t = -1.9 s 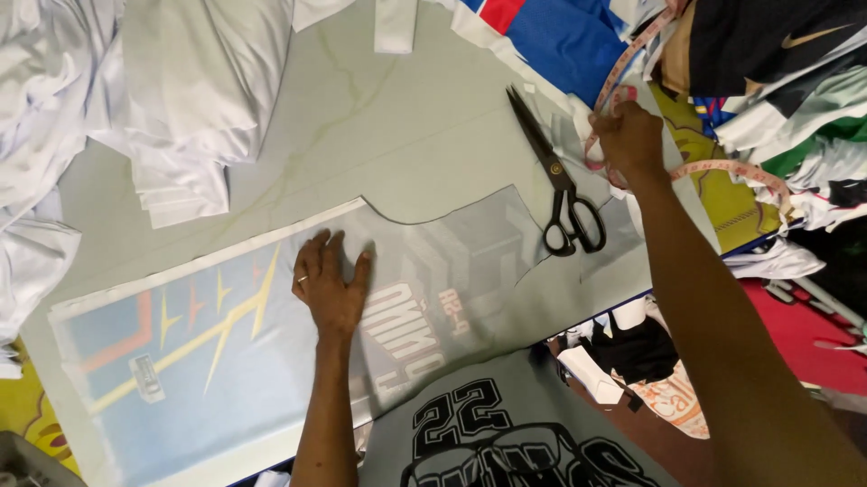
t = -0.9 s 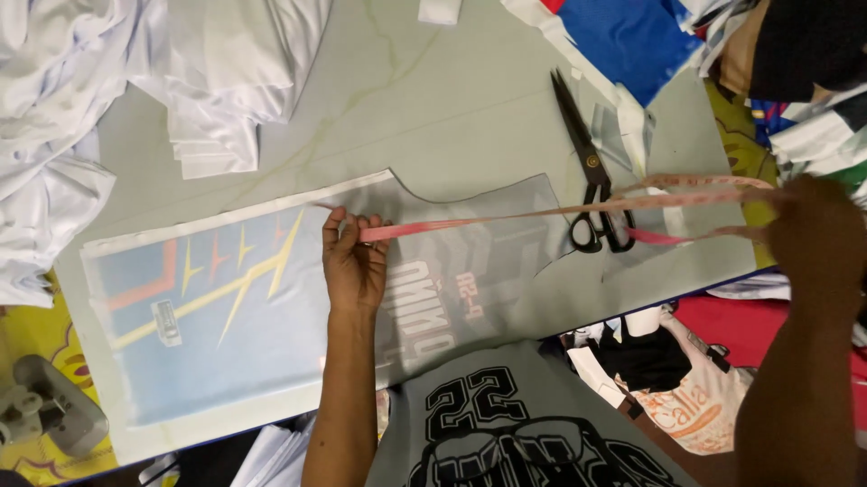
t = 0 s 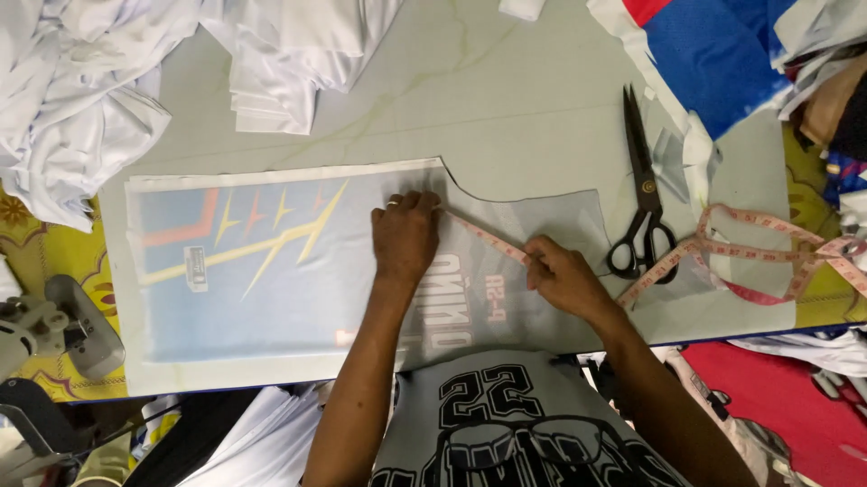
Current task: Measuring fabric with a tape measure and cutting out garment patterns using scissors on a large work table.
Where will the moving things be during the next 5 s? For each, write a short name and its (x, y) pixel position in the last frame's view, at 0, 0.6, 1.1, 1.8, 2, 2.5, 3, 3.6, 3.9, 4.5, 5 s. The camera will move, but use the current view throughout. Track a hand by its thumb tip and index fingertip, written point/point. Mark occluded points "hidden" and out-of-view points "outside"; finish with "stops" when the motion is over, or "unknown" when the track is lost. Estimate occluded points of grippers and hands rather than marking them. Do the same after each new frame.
pink tape measure: (704, 246) (695, 242) (699, 239) (709, 238) (708, 238) (706, 238) (768, 244) (756, 227) stops
large black scissors: (646, 187) (646, 187) (646, 187) (646, 187) (646, 187) (646, 187) (646, 187) (654, 188) (651, 206) (582, 201) (568, 211)
left hand: (437, 213)/(436, 203) (454, 211)/(454, 193) (445, 219)/(458, 193) (444, 218)/(459, 194) (445, 218)/(459, 193) (444, 217)/(456, 193) (449, 216)/(448, 195) (449, 219)/(446, 198) (444, 223)/(434, 201) (446, 212)/(427, 184) (446, 208)/(427, 182)
right hand: (533, 272)/(524, 256) (544, 284)/(542, 283) (593, 234)/(581, 226) (610, 200)/(603, 190) (610, 202)/(603, 192) (603, 204)/(596, 193) (824, 204)/(851, 155) (651, 257)/(664, 251) (670, 262)/(686, 252) (644, 239)/(647, 207) (613, 256)/(633, 228)

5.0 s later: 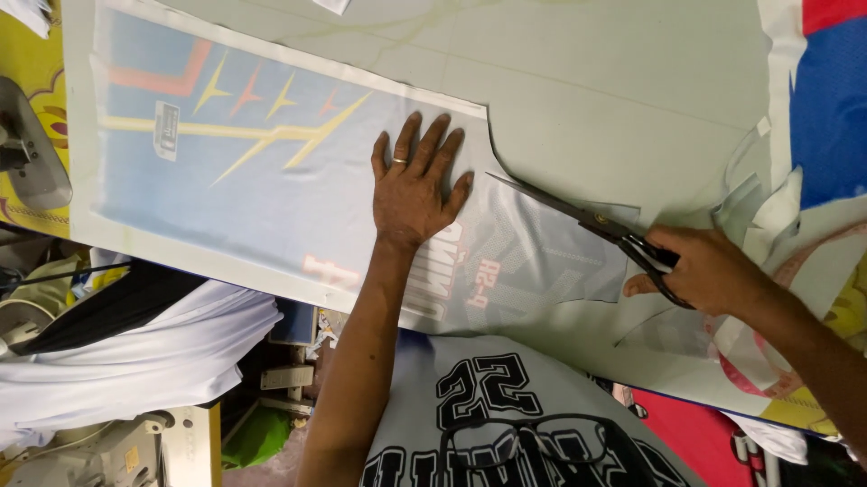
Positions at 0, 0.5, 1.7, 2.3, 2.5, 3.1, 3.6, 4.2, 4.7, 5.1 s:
large black scissors: (600, 223) (578, 223) (503, 229) (490, 213) (546, 212) (695, 238) (688, 237) (639, 229) (566, 159) (564, 160)
left hand: (470, 171)/(459, 131) (472, 167)/(461, 128) (469, 172)/(460, 128) (468, 171)/(459, 127) (468, 175)/(458, 130) (470, 179)/(457, 130) (375, 168)/(357, 131) (327, 151)/(287, 99) (332, 142)/(289, 98) (332, 143)/(290, 98)
right hand: (624, 292)/(660, 272) (587, 299)/(623, 276) (484, 284)/(520, 300) (459, 252)/(489, 278) (519, 268)/(555, 276) (606, 269)/(626, 240) (656, 306)/(666, 306) (647, 299)/(671, 273) (603, 235)/(627, 195) (598, 224)/(633, 201)

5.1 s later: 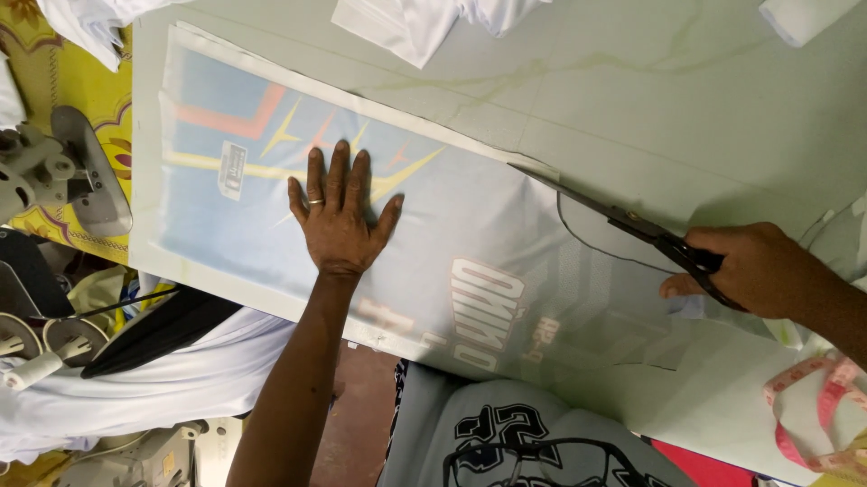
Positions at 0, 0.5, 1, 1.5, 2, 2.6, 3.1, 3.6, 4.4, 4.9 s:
large black scissors: (630, 221) (603, 200) (571, 185) (532, 169) (617, 186) (704, 217) (646, 202) (649, 206) (643, 204) (582, 191)
left hand: (399, 196)/(362, 153) (400, 195)/(362, 152) (400, 194)/(360, 151) (397, 193)/(355, 148) (394, 194)/(353, 148) (320, 161)/(275, 118) (320, 166)/(274, 124) stops
right hand: (666, 296)/(706, 276) (636, 272)/(679, 248) (600, 251)/(642, 226) (560, 240)/(597, 208) (663, 257)/(676, 218) (762, 290)/(771, 254) (690, 270)/(705, 233) (690, 270)/(722, 246) (658, 261)/(683, 232) (629, 258)/(655, 223)

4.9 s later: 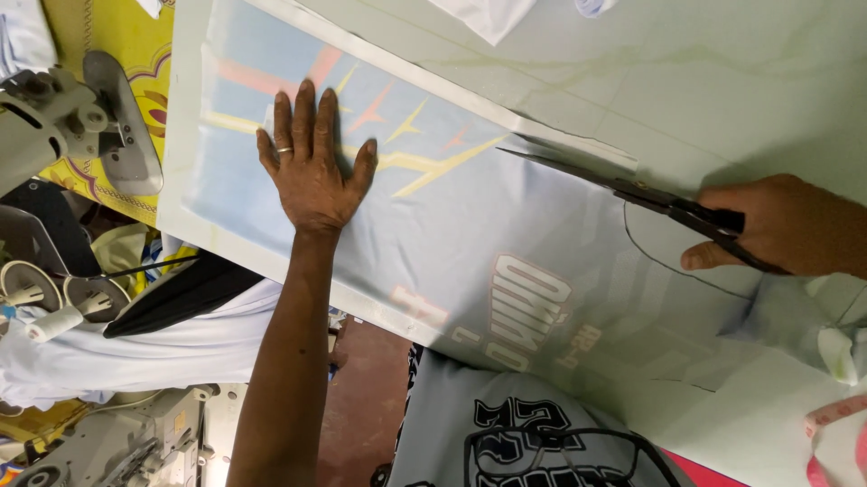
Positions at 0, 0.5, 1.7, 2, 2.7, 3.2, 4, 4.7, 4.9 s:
large black scissors: (641, 193) (611, 183) (469, 127) (453, 123) (376, 70) (316, 36) outside (312, 54) (626, 150)
long white fabric strip: hidden hidden hidden hidden hidden hidden hidden (395, 47) (545, 79)
left hand: (371, 142)/(328, 92) (371, 142)/(329, 91) (366, 134)/(320, 84) (360, 131)/(313, 80) (358, 128)/(304, 77) (356, 127)/(303, 78) (352, 126)/(302, 79) (364, 138)/(310, 83) (359, 138)/(310, 82)
right hand: (688, 271)/(722, 237) (651, 263)/(695, 229) (517, 226)/(564, 204) (507, 217)/(564, 203) (449, 186)/(508, 158) (404, 160)/(469, 134) (353, 111)/(412, 91) (440, 146)/(497, 124) (640, 222)/(699, 226)

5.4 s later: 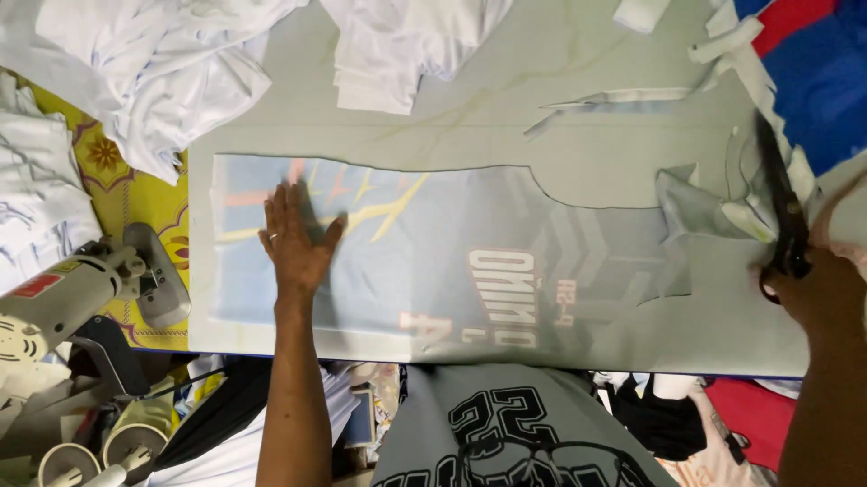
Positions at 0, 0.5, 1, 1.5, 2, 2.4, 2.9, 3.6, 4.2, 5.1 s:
large black scissors: (788, 210) (768, 296) (768, 296) (768, 296) (580, 386) (486, 431) (391, 397) (391, 386) (356, 333) (359, 273)
printed blue-grey jersey panel: (440, 257) (408, 263) (412, 238) (472, 217) (542, 193) stops
left hand: (342, 220)/(293, 186) (374, 299)/(358, 288) (404, 312)/(390, 298) (393, 310)/(380, 294) (407, 325)/(390, 308) (414, 340)/(396, 310) (401, 335)/(403, 336) (399, 334)/(399, 338) (395, 332)/(396, 336) (385, 328)/(383, 339)
right hand: (757, 271)/(783, 289) (556, 272)/(554, 262) (576, 201)/(587, 197) unknown

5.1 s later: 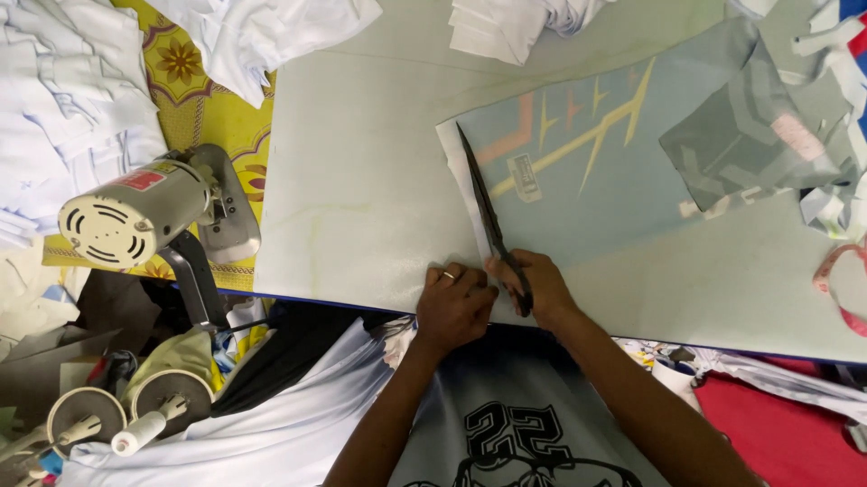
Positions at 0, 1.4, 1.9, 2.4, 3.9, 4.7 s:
pink tape measure: (840, 277) (840, 277) (840, 277) (840, 277) (833, 256) (831, 244)
large black scissors: (490, 221) outside outside stops
printed blue-grey jersey panel: (637, 156) (536, 188) (516, 203) (560, 218) (596, 211) (596, 211)
left hand: (490, 288)/(487, 299) (411, 274)/(408, 225) (472, 219)/(424, 184) (452, 220)/(407, 180) (621, 270)/(620, 250) (633, 308)/(627, 295)
right hand: (488, 250)/(502, 285) (815, 335)/(852, 337) (605, 233)/(599, 219) (764, 242)/(774, 225) outside (774, 131)/(761, 108)

